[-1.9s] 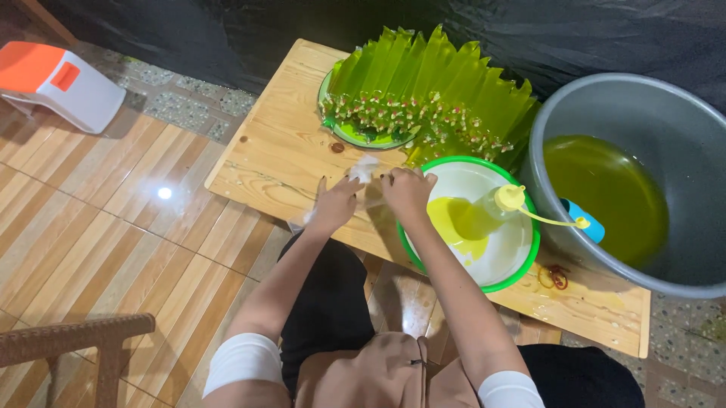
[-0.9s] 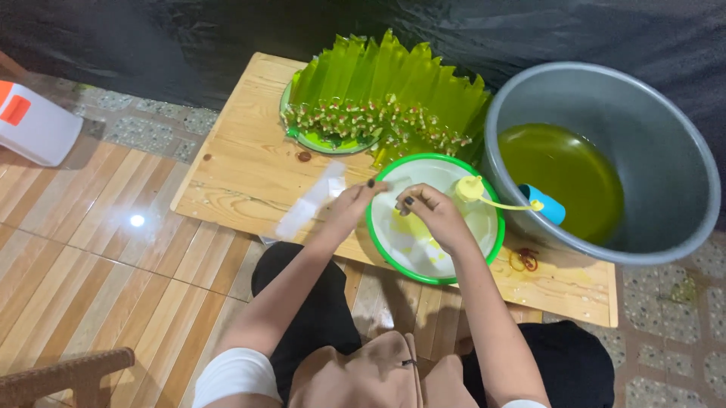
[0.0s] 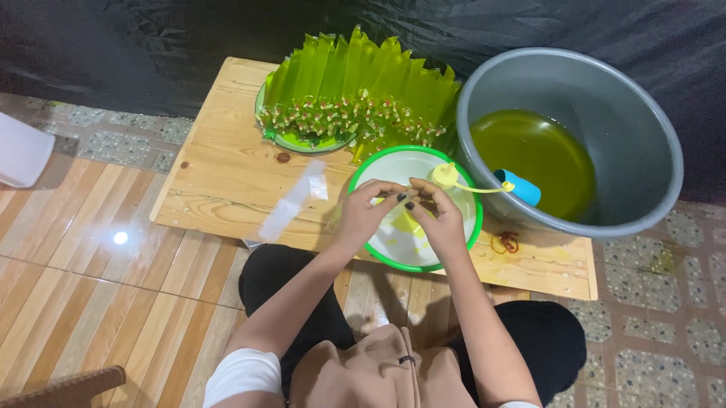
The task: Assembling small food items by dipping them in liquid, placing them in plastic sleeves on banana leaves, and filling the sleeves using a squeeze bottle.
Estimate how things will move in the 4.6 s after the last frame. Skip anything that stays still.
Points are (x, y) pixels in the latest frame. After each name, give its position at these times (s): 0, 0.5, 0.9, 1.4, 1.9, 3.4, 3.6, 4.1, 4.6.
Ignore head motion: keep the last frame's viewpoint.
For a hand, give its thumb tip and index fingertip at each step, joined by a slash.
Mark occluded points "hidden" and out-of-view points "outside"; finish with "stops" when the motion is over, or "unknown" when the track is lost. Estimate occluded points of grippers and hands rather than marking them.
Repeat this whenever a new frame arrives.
clear plastic sleeve: (403, 206) (410, 223) (407, 228) (398, 229) (391, 224) (396, 214) (409, 212) (406, 202) (402, 203)
squeeze bottle with yellow cap: (437, 187) (437, 187) (437, 187) (437, 187) (433, 192) (486, 183) (485, 147) (453, 114) (452, 117)
left hand: (402, 199)/(401, 191) (408, 225)/(409, 214) (401, 224)/(402, 221) (394, 215)/(403, 210) (381, 216)/(390, 207) (394, 214)/(401, 200) (405, 211)/(408, 195) (417, 181)/(415, 180) (410, 180)/(413, 176)
right hand: (404, 206)/(411, 182) (410, 214)/(419, 212) (408, 213)/(409, 215) (449, 203)/(417, 213) (451, 188)/(426, 183) (478, 186)/(507, 174) (460, 163)/(506, 134) (422, 146)/(464, 108) (422, 144)/(463, 109)

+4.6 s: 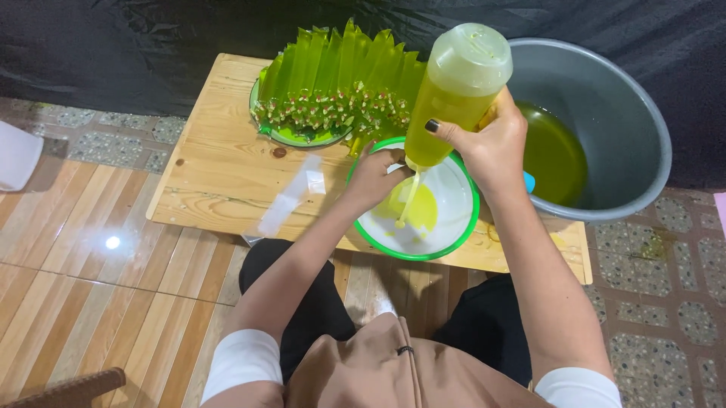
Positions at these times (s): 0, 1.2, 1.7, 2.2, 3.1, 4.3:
squeeze bottle with yellow cap: (454, 100) (442, 114) (454, 120) (465, 121) (443, 112) (465, 110)
left hand: (409, 167)/(412, 163) (407, 173)/(407, 169) (399, 174)/(404, 177) (404, 178)/(404, 176) (398, 176)/(396, 173) (399, 176)/(397, 175)
right hand: (424, 127)/(464, 91) (418, 145)/(453, 108) (437, 149)/(466, 116) (448, 144)/(479, 117) (422, 143)/(455, 108) (449, 132)/(475, 104)

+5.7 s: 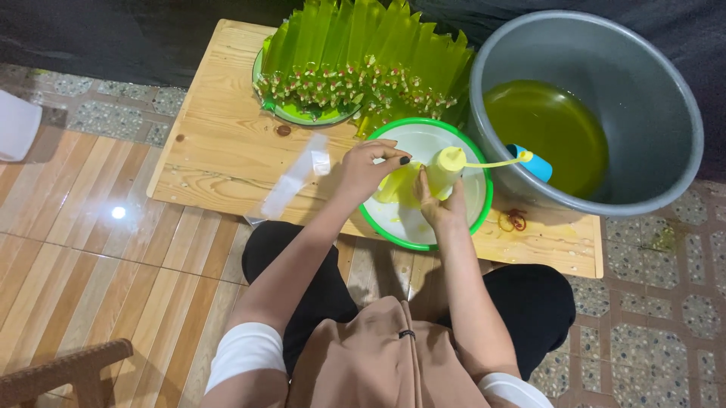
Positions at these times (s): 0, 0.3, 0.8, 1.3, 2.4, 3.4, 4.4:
clear plastic sleeve: (392, 184) (394, 188) (403, 189) (416, 205) (416, 198) (415, 191) (414, 181)
left hand: (405, 158)/(404, 155) (407, 163)/(406, 159) (417, 168)/(418, 165) (411, 208)/(411, 189) (410, 183)/(415, 171) (422, 198)/(424, 178) (411, 161)/(420, 162)
right hand: (452, 169)/(429, 172) (455, 185)/(430, 175) (420, 185)/(423, 177) (428, 185)/(428, 188) (432, 186)/(432, 182) (420, 184)/(431, 185) (405, 193)/(417, 178)

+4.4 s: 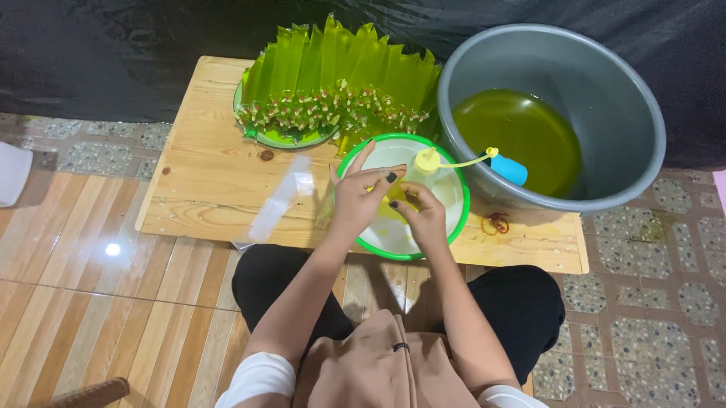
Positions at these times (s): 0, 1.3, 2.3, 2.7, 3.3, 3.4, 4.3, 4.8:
clear plastic sleeve: (396, 193) (407, 208) (391, 207) stops
bunch of red rubber bands: (498, 223) (498, 223) (498, 223) (508, 218) (516, 217) (515, 216) (504, 216) (503, 218)
left hand: (390, 174)/(399, 174) (402, 174)/(411, 180) (391, 187)/(401, 184) stops
right hand: (390, 205)/(400, 189) (413, 184)/(393, 191) (491, 225)/(492, 224) (506, 224)/(509, 221) (520, 220)/(517, 215) (518, 221)/(517, 214) (504, 221)/(506, 222) (501, 222)/(501, 222)

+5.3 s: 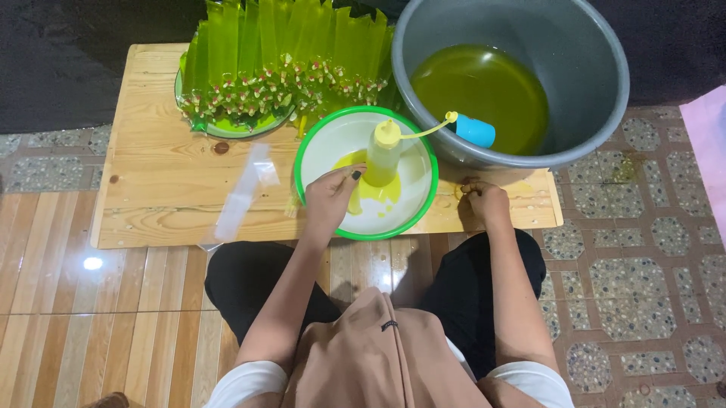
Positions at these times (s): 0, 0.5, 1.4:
right hand: (472, 195)/(467, 191) (474, 201)/(477, 190) (477, 197)/(485, 191)

